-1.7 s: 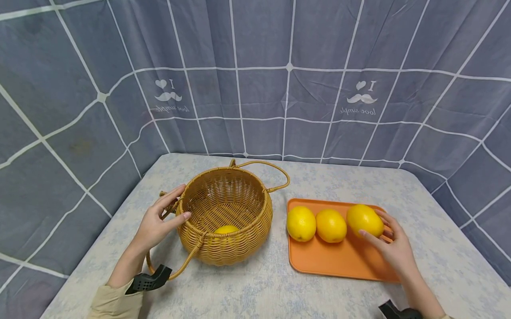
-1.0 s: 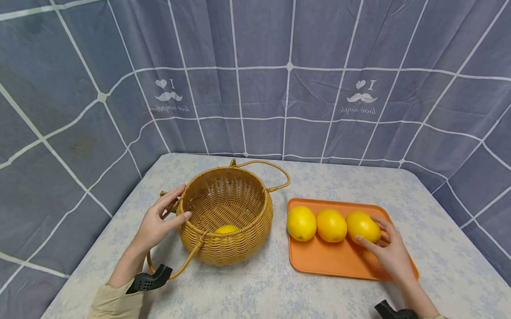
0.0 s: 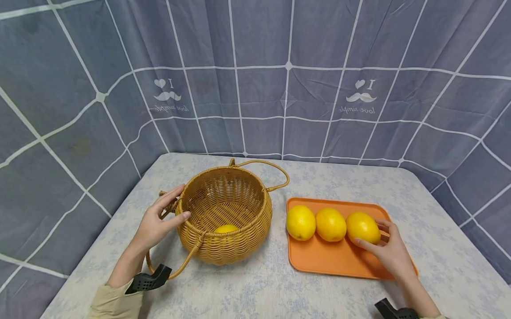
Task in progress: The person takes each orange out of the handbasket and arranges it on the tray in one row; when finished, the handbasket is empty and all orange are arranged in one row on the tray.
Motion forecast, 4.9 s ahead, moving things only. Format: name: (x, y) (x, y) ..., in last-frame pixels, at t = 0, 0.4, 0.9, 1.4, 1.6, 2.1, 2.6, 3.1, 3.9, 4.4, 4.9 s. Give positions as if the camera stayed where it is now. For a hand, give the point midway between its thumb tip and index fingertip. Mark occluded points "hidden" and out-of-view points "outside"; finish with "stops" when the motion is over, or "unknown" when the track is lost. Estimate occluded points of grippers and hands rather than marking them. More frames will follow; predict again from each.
right hand: (366, 229) (364, 228) (365, 227) (368, 227) (369, 225) (364, 198) (336, 162) (279, 151) (215, 172) (200, 190) (202, 205)

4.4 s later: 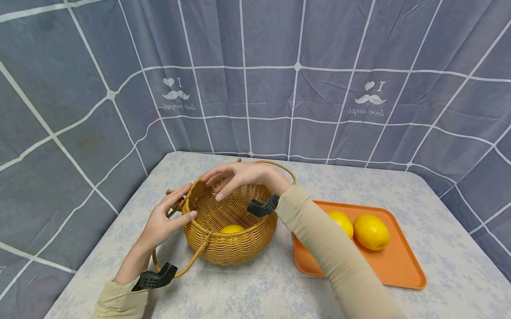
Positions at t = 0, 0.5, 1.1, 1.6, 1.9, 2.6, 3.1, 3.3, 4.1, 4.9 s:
yellow orange: (233, 230) (233, 230) (233, 230) (231, 230) (230, 229) (227, 226) (228, 225) (224, 221) (223, 204) (262, 175)
right hand: (207, 189) (208, 205) (214, 221) (220, 229) (224, 231) (220, 229) (218, 226) (217, 221) (222, 196) (261, 168)

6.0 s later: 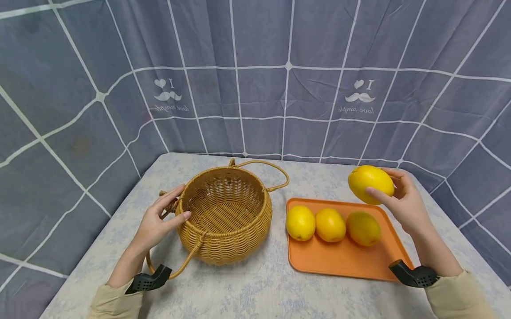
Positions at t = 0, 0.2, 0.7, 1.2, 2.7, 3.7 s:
yellow orange: (370, 184) (383, 191) (400, 209) (401, 221) (392, 228) hidden
right hand: (372, 179) (386, 185) (403, 201) (403, 213) (393, 221) unknown

